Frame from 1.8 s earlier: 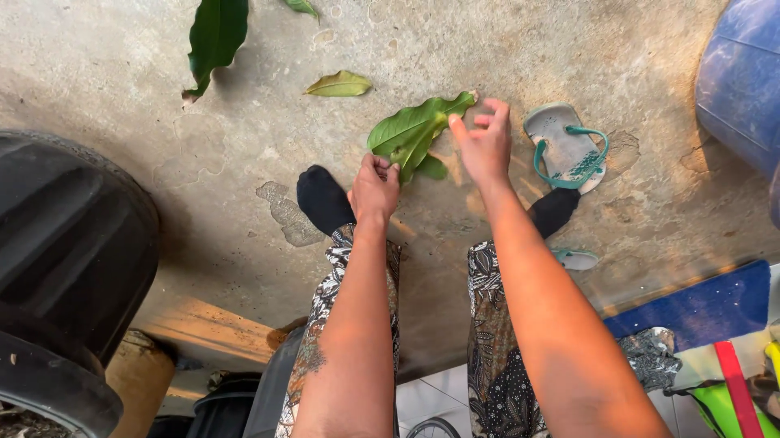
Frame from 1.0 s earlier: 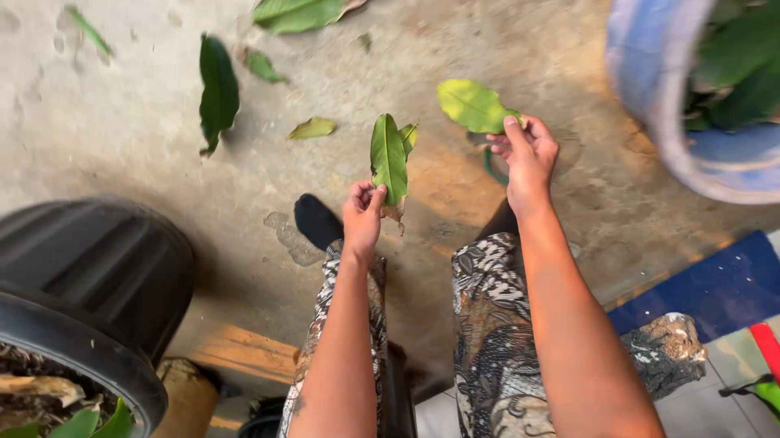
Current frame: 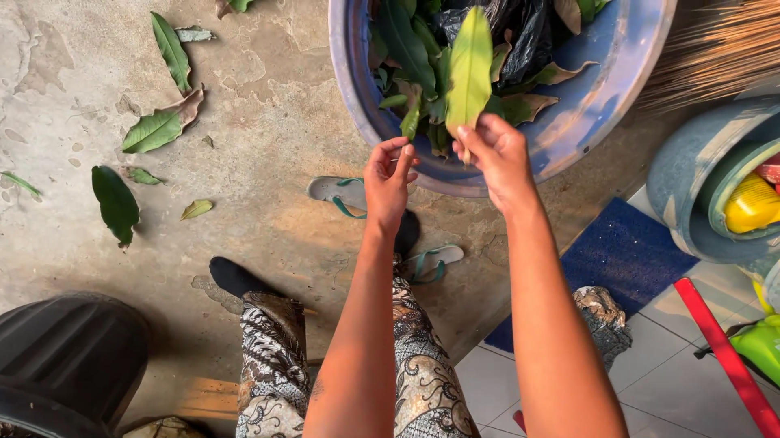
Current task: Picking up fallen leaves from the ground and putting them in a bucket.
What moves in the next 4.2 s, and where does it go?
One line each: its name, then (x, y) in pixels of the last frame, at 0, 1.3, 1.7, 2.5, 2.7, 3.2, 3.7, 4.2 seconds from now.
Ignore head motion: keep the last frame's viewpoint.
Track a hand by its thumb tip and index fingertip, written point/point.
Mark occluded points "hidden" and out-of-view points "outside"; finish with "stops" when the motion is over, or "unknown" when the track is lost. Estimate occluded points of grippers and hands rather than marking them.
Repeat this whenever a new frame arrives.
narrow green leaf: (172, 51) (172, 51) (177, 43) (237, 62) (332, 35) (390, 2) hidden hidden
pale gray leaf scrap: (194, 34) (194, 34) (184, 29) (331, 18) (407, 22) (406, 16) hidden hidden
broad green leaf: (236, 5) (236, 5) (236, 5) (236, 5) (236, 5) (236, 5) outside outside
left hand: (409, 147)/(407, 139) (148, 156)/(149, 154) (177, 65)/(149, 55) (216, 64)/(211, 66) (306, 41)/(296, 34) outside (226, 4)/outside (236, 28)/(247, 28)
right hand: (460, 131)/(456, 128) (203, 95)/(206, 88) (173, 38)/(148, 6) (314, 23)/(327, 11) (398, 38)/(433, 22) (396, 45)/(424, 44) outside/(262, 14) (291, 21)/(303, 25)

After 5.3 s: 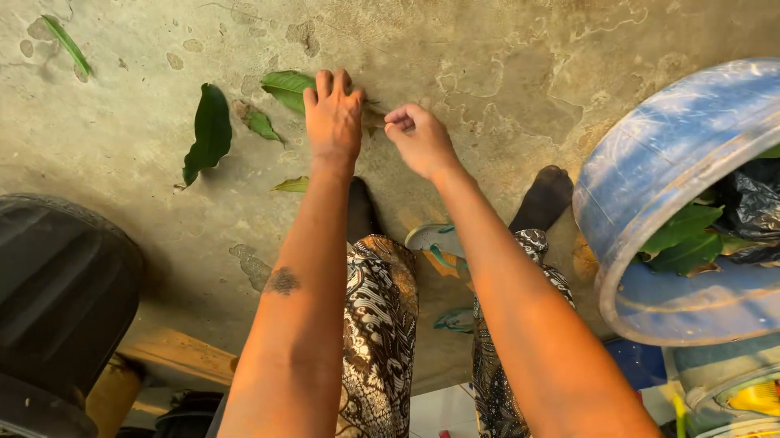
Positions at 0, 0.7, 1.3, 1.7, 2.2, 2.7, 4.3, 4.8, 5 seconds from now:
half-brown green leaf: (295, 90) (756, 193) hidden hidden hidden hidden hidden hidden hidden
dark green leaf: (210, 131) (210, 131) (210, 131) (210, 131) (209, 119) (234, 160) hidden hidden hidden
small green leaf with brown end: (260, 123) (260, 123) (260, 123) (260, 123) (260, 123) (285, 143) hidden hidden hidden
small yellowish leaf: (292, 185) (292, 185) (292, 185) (296, 180) (250, 113) (237, 111) stops
left hand: (355, 104)/(356, 102) (647, 195)/(636, 159) (345, 193)/(336, 190) (265, 188)/(236, 183) (215, 146)/(180, 130) (241, 165)/(212, 157) unknown
right hand: (388, 129)/(390, 121) (723, 211)/(722, 198) (406, 193)/(408, 185) (309, 192)/(322, 177) (257, 134)/(263, 127) (277, 138)/(285, 122) outside unknown

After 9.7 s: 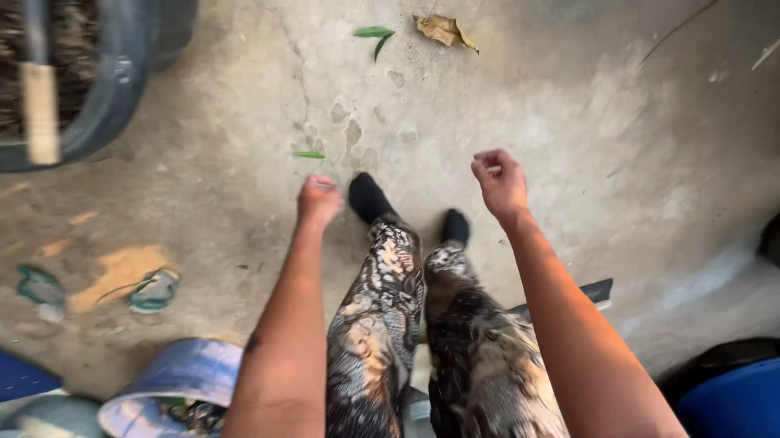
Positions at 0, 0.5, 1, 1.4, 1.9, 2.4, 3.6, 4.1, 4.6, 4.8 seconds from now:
thin green leaf strip: (310, 155) (305, 150) (301, 146) (311, 155) (307, 143) (426, 16) outside outside outside outside
dry yellow-brown leaf: (444, 30) (425, 24) (400, 30) (447, 30) (483, 32) (481, 59) (518, 21) (490, 6) outside outside
two-leaf green sprig: (378, 36) (378, 36) (375, 27) (383, 22) outside (462, 1) hidden hidden hidden outside
left hand: (337, 187)/(330, 182) (301, 138)/(289, 150) (308, 150)/(306, 156) (308, 157)/(304, 161) (315, 150)/(314, 151) (426, 19)/(435, 16) outside outside outside outside
right hand: (475, 163)/(478, 159) (423, 39)/outside (397, 43)/(395, 17) (400, 36)/(398, 29) outside (454, 11)/(454, 5) outside outside outside outside

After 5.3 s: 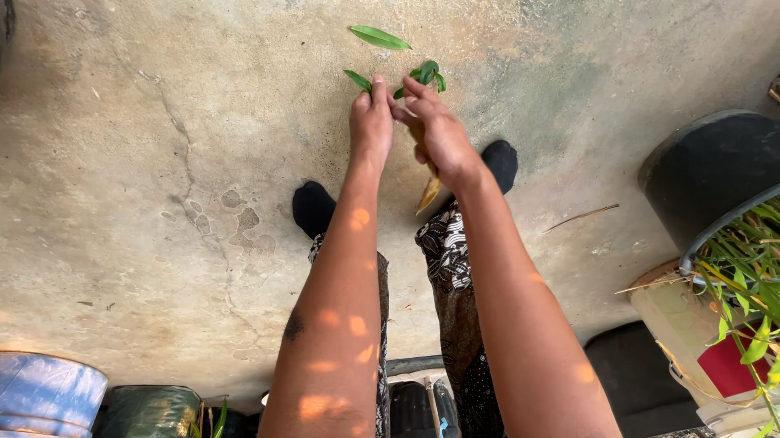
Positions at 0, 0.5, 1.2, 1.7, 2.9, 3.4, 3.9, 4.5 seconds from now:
thin green leaf strip: (358, 80) (374, 35) (380, 56) (384, 255) outside outside outside hidden
dry yellow-brown leaf: (428, 189) (435, 182) (445, 172) hidden outside outside outside outside
curled green leaf: (425, 75) (416, 85) (427, 88) (428, 240) outside outside outside hidden
slender bright green leaf: (380, 38) (383, 42) (402, 50) (392, 260) outside outside outside hidden
left hand: (375, 75)/(393, 108) (368, 65)/(359, 35) (396, 66)/(383, 63) (405, 259)/(415, 263) outside outside outside outside
right hand: (415, 97)/(405, 81) (429, 84)/(430, 68) (440, 99)/(442, 95) (447, 274)/(448, 263) outside outside outside outside

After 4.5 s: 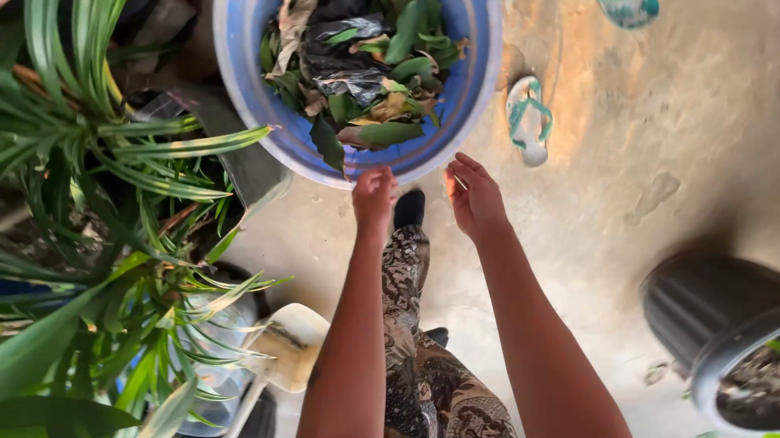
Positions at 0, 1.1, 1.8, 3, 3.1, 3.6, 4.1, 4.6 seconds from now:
tiny yellow leaf scrap: hidden hidden hidden (594, 437) (592, 431) outside (687, 417) (680, 405)
dry tan leaf: (659, 379) (659, 379) (659, 379) (658, 366) (659, 363) (673, 416) (687, 414) (679, 402)
dry dark brown leaf: (685, 365) (685, 365) (685, 365) (685, 365) (685, 365) (685, 365) (685, 365) (672, 354)
left hand: (390, 172)/(387, 169) outside outside (647, 363)/(637, 351) (644, 361)/(636, 349) (655, 409)/(652, 403) (670, 408)/(665, 400) (671, 356)/(676, 349)
right hand: (461, 163)/(460, 153) outside outside (574, 426)/(575, 429) (574, 422)/(574, 425) (647, 428)/(646, 425) (667, 406)/(666, 403) (660, 395)/(659, 394)

